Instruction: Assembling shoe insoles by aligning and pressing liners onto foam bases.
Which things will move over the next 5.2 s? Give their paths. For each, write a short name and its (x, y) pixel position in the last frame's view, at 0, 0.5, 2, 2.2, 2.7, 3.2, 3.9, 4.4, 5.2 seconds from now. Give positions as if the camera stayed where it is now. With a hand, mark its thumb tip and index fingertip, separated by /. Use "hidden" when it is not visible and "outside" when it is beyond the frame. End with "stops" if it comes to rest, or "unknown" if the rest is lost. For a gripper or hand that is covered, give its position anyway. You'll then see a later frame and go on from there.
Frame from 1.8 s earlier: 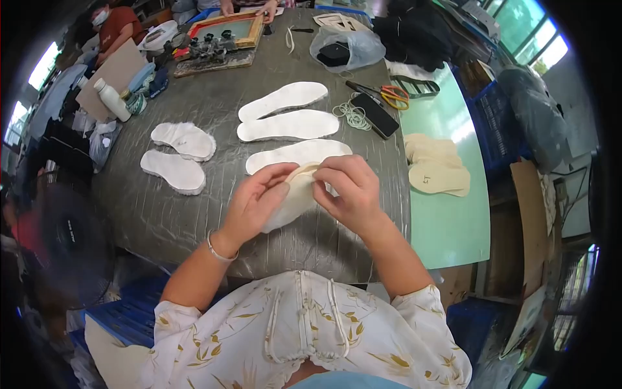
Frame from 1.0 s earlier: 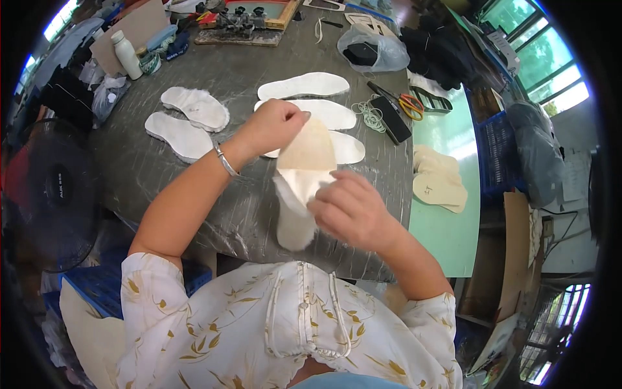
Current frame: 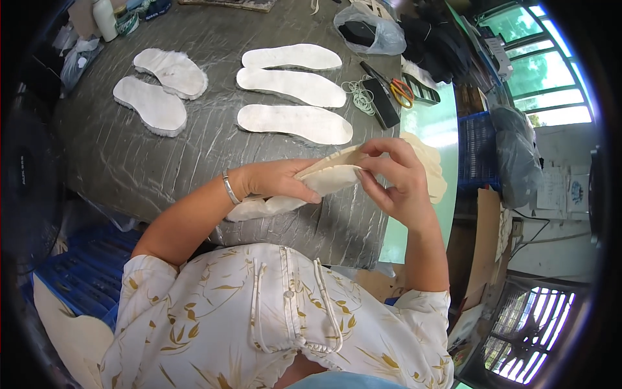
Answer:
cream foam insole with white fleece liner: (299, 188) (303, 190) (334, 193) (332, 192) (332, 183) (341, 170) (332, 168) (325, 163) (324, 167)
left hand: (319, 203)/(337, 182) (314, 209)/(333, 190) (318, 187)/(331, 173) (313, 185)/(331, 174) (328, 184)/(338, 168) (323, 164)/(331, 151) (306, 155)/(311, 138) (305, 155)/(310, 137) (309, 139)/(314, 124)
right hand: (362, 174)/(365, 166) (362, 174)/(365, 168) (360, 191)/(364, 188) (360, 190)/(364, 184) (359, 182)/(364, 179) (365, 184)/(373, 173) (359, 179)/(371, 158) (352, 171)/(357, 158) (352, 165)/(365, 162)

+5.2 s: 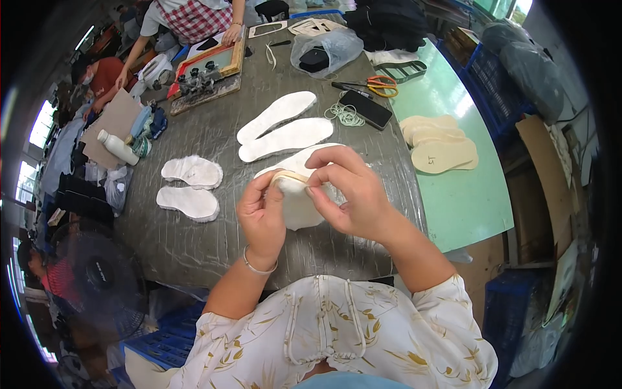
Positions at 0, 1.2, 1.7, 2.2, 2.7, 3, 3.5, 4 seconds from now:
cream foam insole with white fleece liner: (296, 201) (294, 197) (295, 197) (294, 194) (295, 193) (303, 201) (300, 201) (307, 181)
left hand: (278, 186)/(280, 173) (274, 183)/(278, 172) (270, 178)/(273, 167) (275, 184)/(275, 172) (264, 181)/(268, 169) (263, 173)/(274, 168) (271, 172)/(278, 165) (288, 150)/(297, 143)
right hand: (314, 189)/(320, 182) (308, 189)/(299, 172) (309, 186)/(310, 175) (309, 181)/(315, 174) (311, 177)/(307, 160) (310, 178)/(303, 174) (314, 182)/(310, 177) (324, 153)/(317, 153)

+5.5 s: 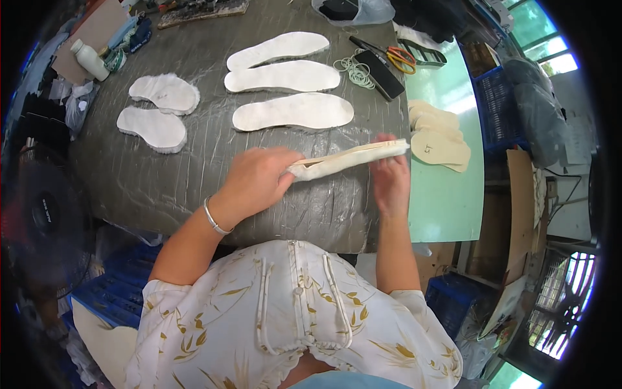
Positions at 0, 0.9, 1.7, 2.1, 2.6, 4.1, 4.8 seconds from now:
cream foam insole with white fleece liner: (340, 160) (310, 174) (295, 167) (269, 146) (264, 143) (275, 158) (258, 164)
left hand: (289, 176)/(299, 164) (276, 175)/(284, 173) (261, 174)/(263, 146) (259, 156)/(264, 137) (261, 157)/(261, 136) (281, 159)/(280, 131) (275, 176)/(277, 135)
right hand: (386, 157)/(387, 140) (307, 185)/(304, 178) (307, 169)/(300, 158) (288, 157)/(284, 138) (293, 151)/(293, 143) (284, 160)/(286, 156) (293, 170)/(294, 164)

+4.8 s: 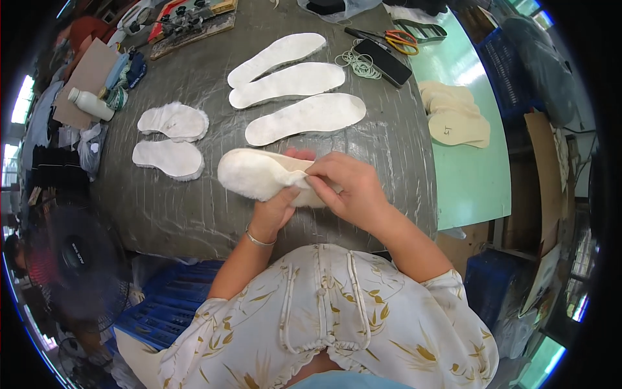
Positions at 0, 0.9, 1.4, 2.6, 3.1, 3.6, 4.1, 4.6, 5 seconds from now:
cream foam insole with white fleece liner: (277, 180) (281, 191) (280, 194) (276, 193) (330, 180) (336, 186) stops
left hand: (296, 190)/(291, 147) (280, 205)/(276, 178) (283, 210)/(281, 184) (289, 208)/(299, 168) (292, 192)/(285, 169) (302, 190)/(303, 184) (302, 187)/(300, 185) (300, 196)/(297, 175) (295, 193)/(298, 180)
right hand: (313, 181)/(313, 175) (342, 177)/(338, 160) (341, 181)/(345, 175) (308, 185)/(308, 177) (332, 178)/(327, 173) (331, 188)/(327, 181) (323, 191)/(324, 186) (323, 193)/(322, 188) (315, 198)/(310, 190)

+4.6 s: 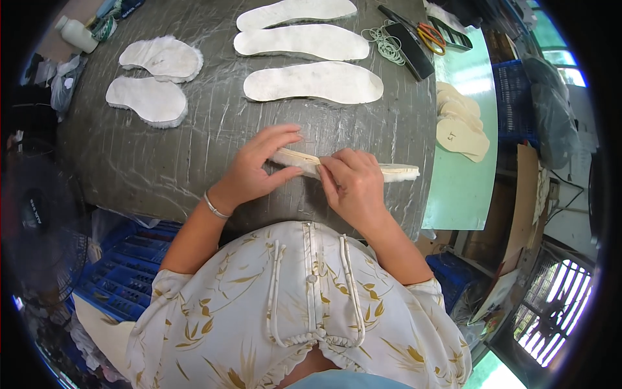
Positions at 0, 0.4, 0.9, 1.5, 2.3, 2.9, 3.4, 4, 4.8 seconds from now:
cream foam insole with white fleece liner: (340, 167) (334, 168) (323, 170) (317, 168) (322, 168) (319, 172) (354, 173) (478, 168) (468, 159)
left hand: (297, 168)/(300, 143) (290, 163)/(297, 148) (294, 160)/(301, 145) (293, 154)/(300, 151) (292, 158)/(300, 153) (284, 172)/(288, 141) (273, 157)/(279, 148) (279, 146)/(282, 119) (292, 158)/(296, 144)
right hand: (324, 169)/(324, 164) (313, 173)/(310, 163) (310, 167)/(311, 159) (312, 166)/(310, 158) (310, 161)/(310, 154) (320, 172)/(319, 167) (314, 177)/(320, 177) (446, 156)/(439, 143) (448, 154)/(463, 153)

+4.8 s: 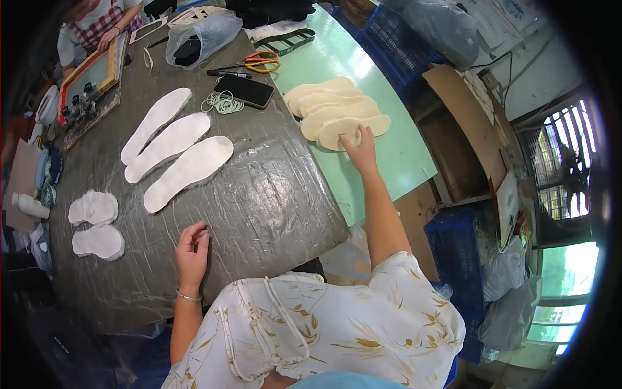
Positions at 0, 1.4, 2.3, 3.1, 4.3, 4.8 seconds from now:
cream foam insole with white fleece liner: (353, 131) (342, 102) stops
left hand: (205, 236)/(202, 224) (179, 222)/(172, 211) (170, 226)/(161, 217) outside outside outside
right hand: (343, 140)/(359, 127) (253, 140)/(256, 139) (296, 182)/(301, 189) (196, 293)/(176, 292) outside unknown

